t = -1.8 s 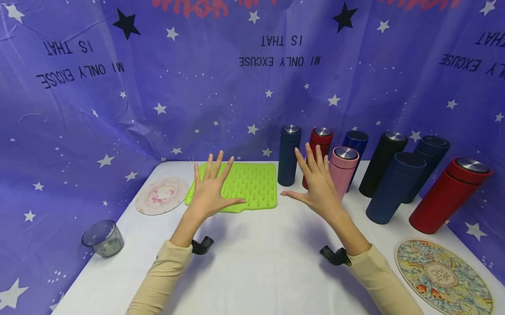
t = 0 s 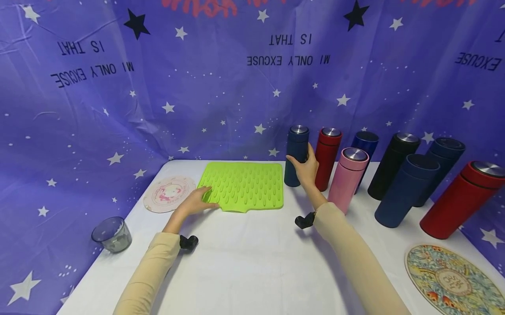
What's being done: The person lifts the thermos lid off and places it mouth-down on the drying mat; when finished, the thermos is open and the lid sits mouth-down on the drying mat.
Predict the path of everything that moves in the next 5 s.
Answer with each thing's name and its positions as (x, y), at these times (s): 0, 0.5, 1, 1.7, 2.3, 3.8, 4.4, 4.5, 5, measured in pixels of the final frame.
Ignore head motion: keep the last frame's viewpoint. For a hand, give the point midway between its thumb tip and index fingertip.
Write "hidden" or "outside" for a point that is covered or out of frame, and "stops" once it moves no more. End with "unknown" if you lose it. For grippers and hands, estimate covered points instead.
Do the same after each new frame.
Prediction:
navy blue thermos body: (296, 160) (292, 162) (284, 185) (289, 221) (302, 215) (306, 203) (306, 205) (306, 204) (307, 212)
navy blue thermos lid: (299, 132) (296, 131) (281, 149) (266, 186) (263, 200) (265, 193) (266, 194) (267, 192) (269, 198)
left hand: (212, 196) (219, 189) (244, 174) (268, 187) (264, 202) (267, 189) (268, 196) (268, 193) (270, 200)
right hand: (297, 148) (293, 149) (283, 171) (279, 205) (284, 208) (286, 203) (288, 204) stops

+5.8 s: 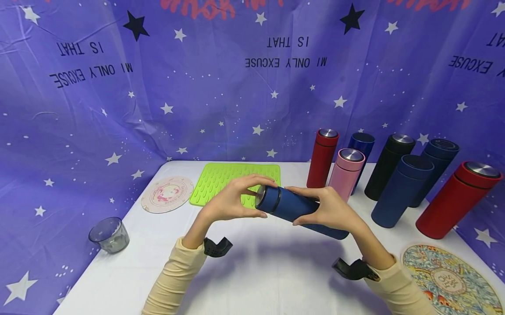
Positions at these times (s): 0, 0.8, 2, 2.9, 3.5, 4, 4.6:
navy blue thermos body: (306, 213) (305, 203) (304, 207) (304, 207) (302, 197) (298, 198) (292, 187)
navy blue thermos lid: (267, 199) (265, 193) (264, 195) (266, 192) (259, 182) (245, 174) (215, 166)
left hand: (270, 201) (269, 195) (267, 197) (266, 193) (259, 183) (244, 174) (215, 165)
right hand: (288, 207) (288, 204) (287, 205) (289, 202) (290, 197) (289, 193) (289, 179)

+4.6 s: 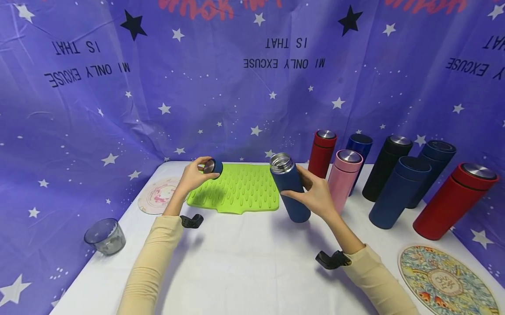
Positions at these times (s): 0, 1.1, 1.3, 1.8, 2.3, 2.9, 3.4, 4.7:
navy blue thermos body: (290, 188) (288, 183) (289, 182) (290, 177) (291, 168) (291, 162) stops
left hand: (212, 166) (208, 170) (206, 171) (206, 180) (214, 190) (215, 196) (216, 198) (215, 201)
right hand: (287, 180) (288, 175) (289, 173) (291, 168) (293, 157) (292, 152) (292, 153) (357, 175)

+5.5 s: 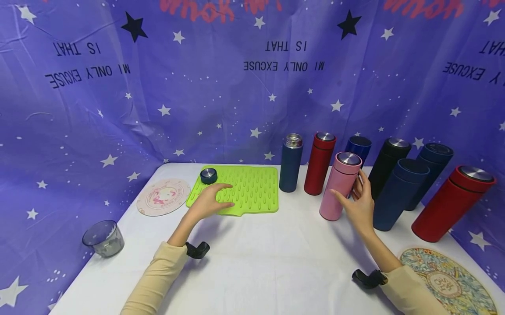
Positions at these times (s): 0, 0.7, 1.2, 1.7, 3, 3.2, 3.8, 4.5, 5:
pink thermos body: (339, 190) (338, 190) (316, 195) (291, 208) (293, 209) (296, 207) (300, 215) (297, 207) (296, 211)
pink thermos lid: (348, 162) (347, 162) (318, 159) (272, 179) (260, 200) (261, 196) (265, 200) stops
left hand: (232, 195) (249, 185) (252, 181) (261, 186) (266, 203) (266, 198) (267, 204) (264, 198) (266, 202)
right hand: (348, 180) (344, 178) (321, 179) (284, 195) (279, 211) stops

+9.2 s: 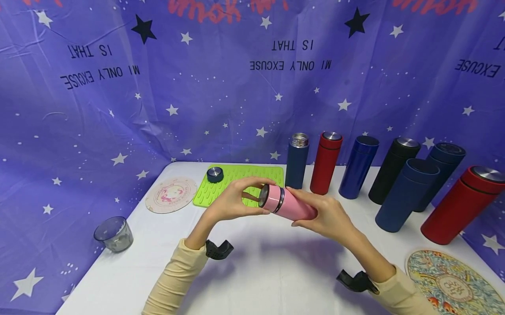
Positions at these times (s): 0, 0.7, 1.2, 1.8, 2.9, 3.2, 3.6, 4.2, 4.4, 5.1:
pink thermos body: (303, 208) (305, 206) (308, 203) (303, 203) (298, 188) (298, 184) (298, 180) stops
pink thermos lid: (270, 198) (269, 195) (263, 189) (256, 184) (236, 170) (235, 170) (237, 173) stops
left hand: (270, 199) (271, 194) (262, 184) (259, 182) (237, 168) (236, 168) (237, 170) stops
right hand: (290, 210) (288, 207) (293, 204) (293, 202) (297, 177) (297, 173) (298, 169) (298, 167) (298, 167) (302, 169)

